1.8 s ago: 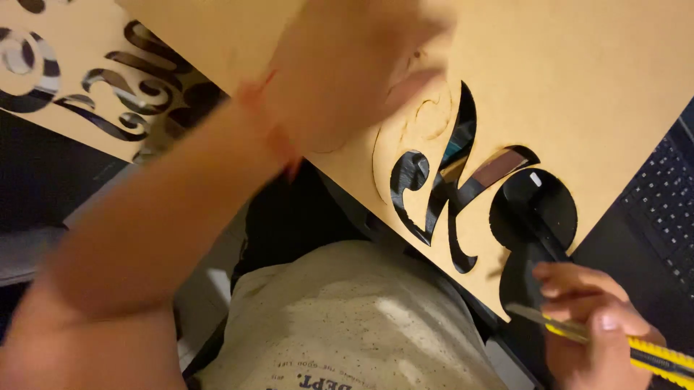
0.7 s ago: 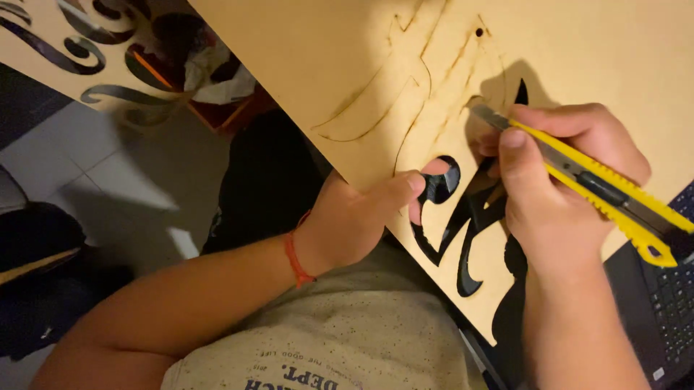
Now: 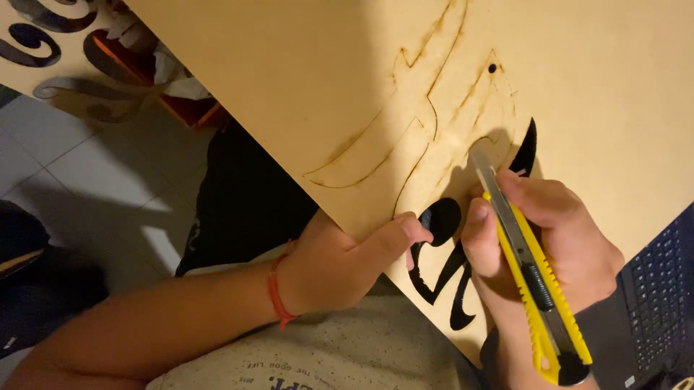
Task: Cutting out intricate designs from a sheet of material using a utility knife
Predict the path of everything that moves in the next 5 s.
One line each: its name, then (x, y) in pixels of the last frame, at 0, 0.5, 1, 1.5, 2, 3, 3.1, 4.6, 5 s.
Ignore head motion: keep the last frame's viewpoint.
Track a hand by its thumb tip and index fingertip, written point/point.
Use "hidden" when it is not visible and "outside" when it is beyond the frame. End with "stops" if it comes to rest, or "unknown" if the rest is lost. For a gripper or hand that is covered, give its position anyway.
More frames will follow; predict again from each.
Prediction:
yellow utility knife: (531, 265) (537, 275) (535, 270) (542, 267) (549, 272) (574, 268) (575, 266) (582, 246) (607, 231)
left hand: (423, 226)/(408, 264) (413, 217)/(403, 259) (410, 218)/(403, 255) (414, 219)/(429, 200) (415, 218)/(429, 218) (416, 221)/(424, 228) (415, 222)/(433, 198) (413, 220)/(434, 209) (409, 219)/(436, 192)
right hand: (486, 192)/(504, 181) (484, 206)/(500, 186) (482, 200)/(501, 180) (487, 201)/(501, 185) (486, 208)/(502, 192) (493, 207)/(495, 199) (492, 209)/(494, 196) (503, 217)/(502, 195) (549, 219)/(538, 200)

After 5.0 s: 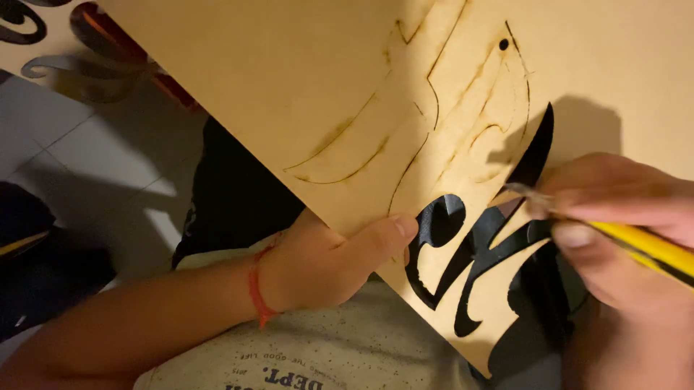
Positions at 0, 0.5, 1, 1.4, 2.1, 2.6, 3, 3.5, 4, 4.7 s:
yellow utility knife: (629, 241) (665, 215) (597, 172) (588, 165) (583, 160) (631, 172) outside outside outside outside
large tan sheet with cut-out and scored designs: (434, 103) (438, 99) (475, 115) (471, 106) (465, 92) (448, 99) (459, 109) (453, 99) stops
left hand: (408, 220)/(440, 191) (372, 229)/(372, 198) (363, 221)/(412, 196) (372, 186)/(420, 168) (332, 138)/(363, 133) (335, 136)/(366, 137) (408, 187)/(455, 187) (419, 232)/(455, 222) (420, 211)/(440, 232) (416, 214)/(451, 228)
right hand: (563, 223)/(553, 203) (597, 156)/(616, 112) (524, 132)/(566, 68) (508, 135)/(551, 70) (515, 135)/(551, 66) (547, 122)/(587, 62) outside/(684, 57) (571, 104)/(584, 82) (568, 103)/(575, 96) (583, 91)/(591, 94)

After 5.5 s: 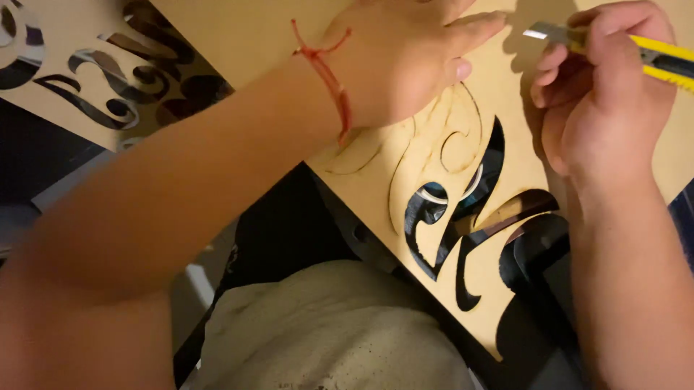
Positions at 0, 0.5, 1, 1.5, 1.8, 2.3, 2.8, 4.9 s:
yellow utility knife: (629, 52) (586, 119) (575, 118) (572, 126) (576, 128) (570, 121) (568, 122) (573, 152)
left hand: (464, 65)/(494, 15) (471, 59)/(503, 22) (464, 70)/(499, 23) (457, 73)/(488, 31) (457, 72)/(485, 38) (459, 72)/(472, 51) (461, 72)/(486, 35) (456, 73)/(475, 41)
right hand: (594, 24)/(601, 41) (494, 100)/(500, 100) (485, 100)/(493, 98) (494, 99)/(499, 105) (497, 101)/(504, 107) (492, 96)/(502, 98) (490, 96)/(499, 98) (496, 111)/(505, 126)

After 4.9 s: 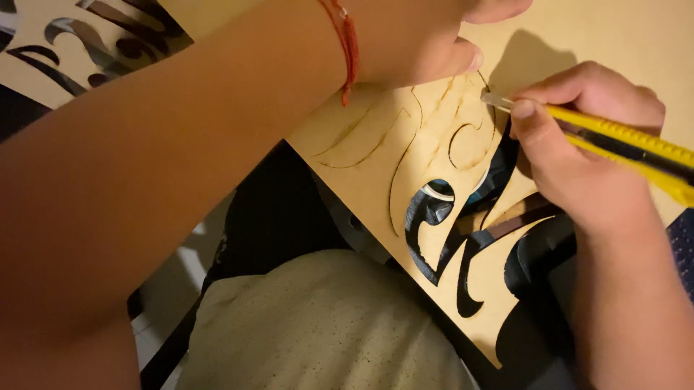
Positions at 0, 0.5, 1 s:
yellow utility knife: (602, 141) (601, 155) (596, 167)
right hand: (518, 93)/(526, 110) (520, 98)/(529, 117) (520, 108)/(523, 124)

